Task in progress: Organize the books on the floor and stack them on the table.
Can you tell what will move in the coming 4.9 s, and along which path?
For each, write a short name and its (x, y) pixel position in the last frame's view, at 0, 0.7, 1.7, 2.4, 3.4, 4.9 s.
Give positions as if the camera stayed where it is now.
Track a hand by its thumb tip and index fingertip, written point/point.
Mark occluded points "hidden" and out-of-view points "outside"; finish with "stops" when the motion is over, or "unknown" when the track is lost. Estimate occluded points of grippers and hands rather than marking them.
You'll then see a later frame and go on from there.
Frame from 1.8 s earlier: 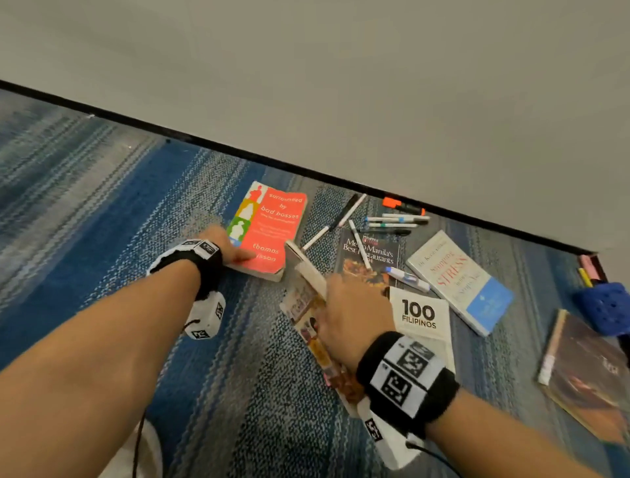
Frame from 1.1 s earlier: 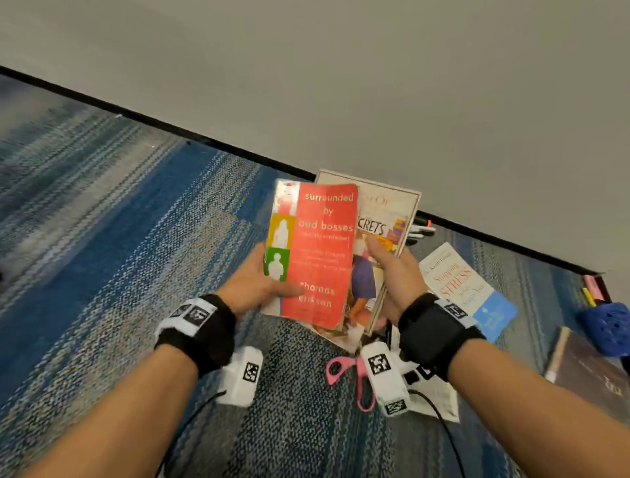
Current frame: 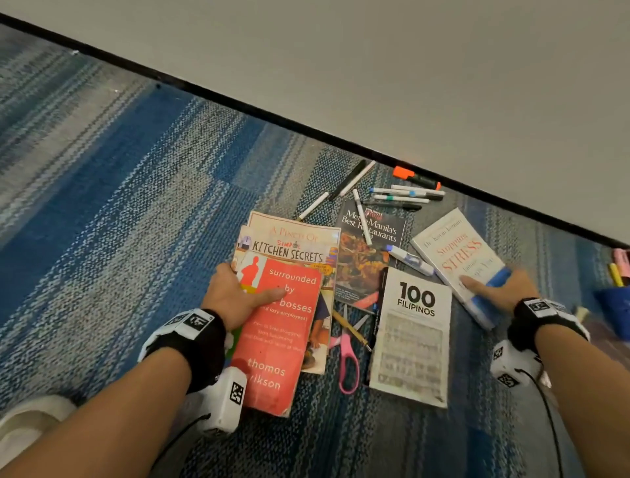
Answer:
Kitchen Secrets cookbook with cream book behind it: (293, 258) (293, 258) (293, 258) (293, 258) (293, 258) (229, 238)
red Surrounded by Bad Bosses book: (276, 330) (260, 334) (274, 315) (277, 311) (282, 416) hidden
white and blue Stress book: (463, 264) (462, 222) hidden hidden hidden hidden
white 100 Filipinos book: (413, 337) (413, 337) (405, 335) (395, 309) (293, 323) (250, 283)
left hand: (290, 293)/(249, 273) (273, 290)/(214, 295) (271, 270)/(235, 257) (268, 294)/(235, 279) (278, 311)/(253, 287) (224, 273)/(212, 286)
right hand: (455, 280)/(495, 286) (478, 235)/(507, 217) (383, 342)/(433, 344) (424, 307)/(428, 314) (285, 330)/(303, 311) (255, 278)/(258, 287)

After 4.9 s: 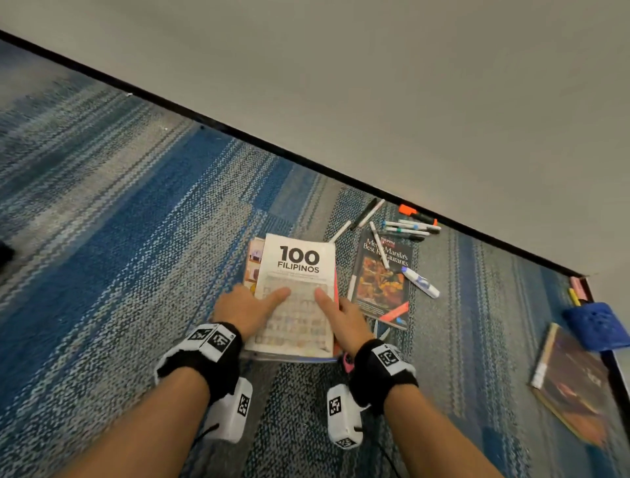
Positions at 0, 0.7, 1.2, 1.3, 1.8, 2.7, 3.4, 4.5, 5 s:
Kitchen Secrets cookbook with cream book behind it: (254, 262) (285, 272) (285, 272) (285, 272) (285, 272) (285, 272) (260, 258) (276, 260) (334, 174)
dark Metro Manila's Best Restaurants book: (382, 279) (403, 278) (403, 276) (402, 276) (422, 271) hidden hidden hidden hidden
brown The Keys to Tulsa book: (573, 382) (597, 370) (571, 371) (574, 372) (552, 297) (292, 302) (288, 297) (319, 279) hidden
left hand: (294, 283)/(263, 299) (395, 296)/(359, 283) (396, 315)/(354, 286) (396, 314)/(356, 286) (400, 279)/(391, 277) (281, 294)/(260, 292) (276, 292)/(261, 280) (311, 280)/(294, 284) outside
right hand: (315, 289)/(310, 299) (545, 379)/(564, 394) (544, 389)/(542, 390) (552, 379)/(557, 385) (563, 319)/(557, 302) (312, 293)/(314, 298) (317, 301)/(322, 273) (342, 266)/(317, 274) outside

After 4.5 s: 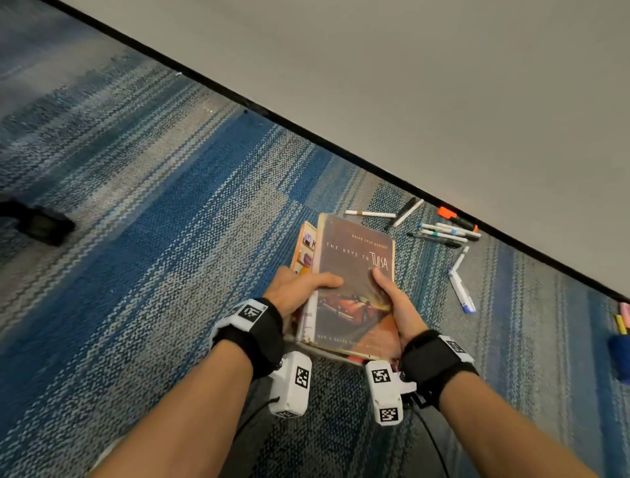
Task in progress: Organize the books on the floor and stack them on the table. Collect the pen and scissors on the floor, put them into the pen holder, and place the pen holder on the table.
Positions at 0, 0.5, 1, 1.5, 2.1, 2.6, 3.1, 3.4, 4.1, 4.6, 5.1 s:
Kitchen Secrets cookbook with cream book behind it: (305, 248) (376, 174) outside hidden hidden hidden hidden hidden hidden hidden hidden
left hand: (342, 285)/(324, 283) outside unknown
right hand: (374, 273)/(348, 276) outside unknown

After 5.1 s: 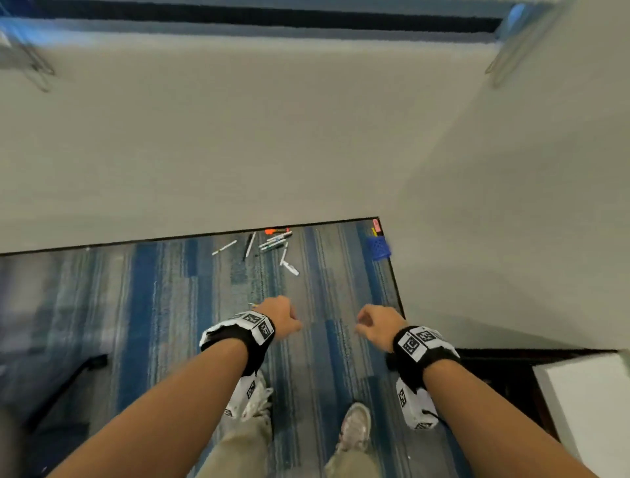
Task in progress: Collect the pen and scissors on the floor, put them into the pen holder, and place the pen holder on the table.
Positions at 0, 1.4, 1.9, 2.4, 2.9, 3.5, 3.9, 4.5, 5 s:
pink scissors: hidden (270, 302) (278, 272) (262, 274) (286, 256) (269, 254) (252, 256) (249, 256) (244, 259)
yellow-brown pencil: hidden (256, 287) (265, 277) (262, 273) hidden hidden hidden (248, 254) (246, 258)
thick white marker with blue cap: (290, 268) (290, 268) (290, 268) (289, 267) (323, 268) (287, 254) (265, 264) (272, 252) (260, 271)
thin white pen: (283, 254) (283, 254) (283, 254) (283, 254) (284, 247) (277, 261) (262, 274) hidden hidden
white pen with teal band: hidden (271, 247) (271, 247) (271, 247) (271, 247) (271, 247) (271, 247) (267, 253) (254, 259)
left hand: (306, 325)/(294, 328) (255, 294)/(253, 294) (281, 278)/(273, 284) (266, 279)/(265, 281) (281, 261)/(278, 261) (276, 262)/(275, 266) (260, 258)/(260, 263) (253, 259)/(255, 262) (254, 259)/(258, 263)
right hand: (355, 328)/(360, 325) (283, 302)/(287, 301) (284, 289)/(285, 288) (289, 272)/(296, 264) (318, 268)/(321, 269) (284, 260)/(282, 252) (257, 269)/(262, 269) (272, 254)/(273, 250) (262, 272)/(255, 269)

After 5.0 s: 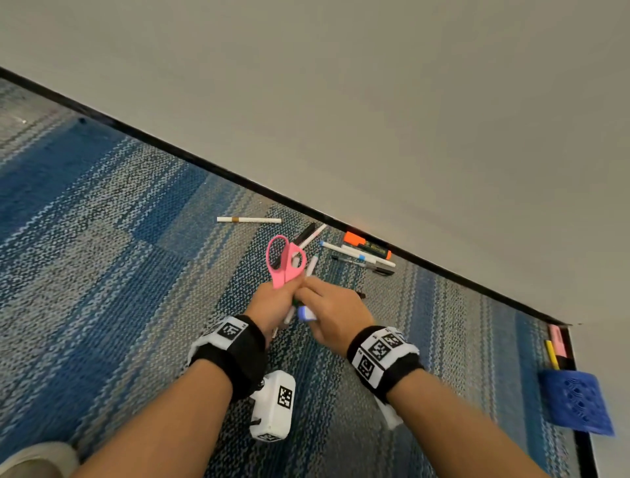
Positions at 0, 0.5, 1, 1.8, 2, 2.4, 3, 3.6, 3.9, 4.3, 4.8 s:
pink scissors: (285, 263) (284, 274) (284, 266) (287, 277) (285, 269) (246, 267) (182, 273) (159, 274) (183, 257) (181, 270) (204, 253)
yellow-brown pencil: (288, 263) (280, 269) (279, 262) (275, 264) (274, 265) (238, 265) (173, 271) (148, 270) (174, 252) (170, 267) (195, 245)
thick white marker with blue cap: (306, 313) (339, 311) (354, 276) (334, 289) (310, 292) (330, 287) (261, 283) (240, 269) (239, 254) (256, 243) (256, 257)
white pen with teal band: (307, 276) hidden hidden hidden hidden (273, 316) hidden hidden hidden hidden hidden
slim black pen: (358, 295) (325, 290) hidden hidden hidden hidden hidden hidden hidden hidden hidden
white pen with blue band: (349, 253) (349, 253) (349, 253) (310, 284) (247, 259) (247, 259) (247, 259) (208, 268) (194, 275) hidden hidden
plain white marker pen: (370, 256) (370, 256) (370, 256) (323, 314) (296, 339) (285, 324) (218, 341) hidden hidden hidden hidden
left hand: (309, 274)/(312, 291) (296, 286)/(298, 289) (292, 277)/(296, 270) (304, 284)/(303, 302) (307, 282)/(309, 293) (280, 276)/(295, 282) (216, 278)/(221, 290) (181, 282)/(184, 291) (207, 263)/(215, 266) (202, 287)/(203, 292) (212, 274)/(202, 273)
right hand: (310, 318)/(298, 301) (334, 311)/(339, 306) (355, 277)/(359, 246) (324, 293)/(328, 300) (300, 303)/(302, 312) (301, 287)/(297, 295) (231, 292)/(256, 298) (243, 267)/(242, 260) (210, 265)/(218, 270) (259, 246)/(265, 215) (232, 266)/(247, 273)

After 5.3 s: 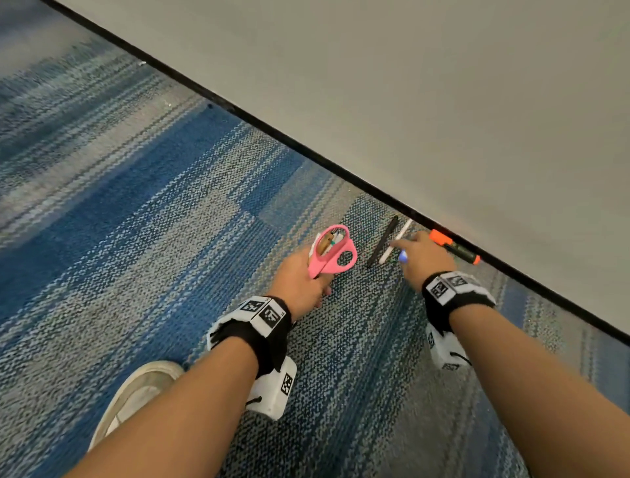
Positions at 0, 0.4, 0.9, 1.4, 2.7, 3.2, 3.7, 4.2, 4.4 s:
pink scissors: (332, 252) (316, 243) (338, 232) (370, 228) (537, 297) outside outside outside outside
yellow-brown pencil: (326, 243) (308, 235) hidden hidden (530, 284) (624, 334) outside outside hidden
thick white marker with blue cap: (404, 257) (391, 249) (381, 261) (417, 239) (584, 312) outside outside outside outside
slender white pen: (396, 241) (381, 240) (318, 243) hidden hidden hidden hidden hidden hidden
black marker pen: (383, 241) (383, 241) (383, 240) (398, 224) hidden hidden hidden hidden hidden
orange and black highlighter: (455, 247) (455, 247) (455, 247) (455, 247) (557, 346) (611, 425) (621, 458) outside outside
left hand: (330, 273)/(330, 261) (325, 256)/(318, 275) (328, 257)/(330, 244) (382, 249)/(379, 250) (536, 315)/(535, 306) outside outside outside outside
right hand: (404, 257)/(392, 242) (384, 251)/(389, 247) (384, 258)/(375, 241) (387, 234)/(392, 239) (530, 330)/(550, 323) outside outside outside outside

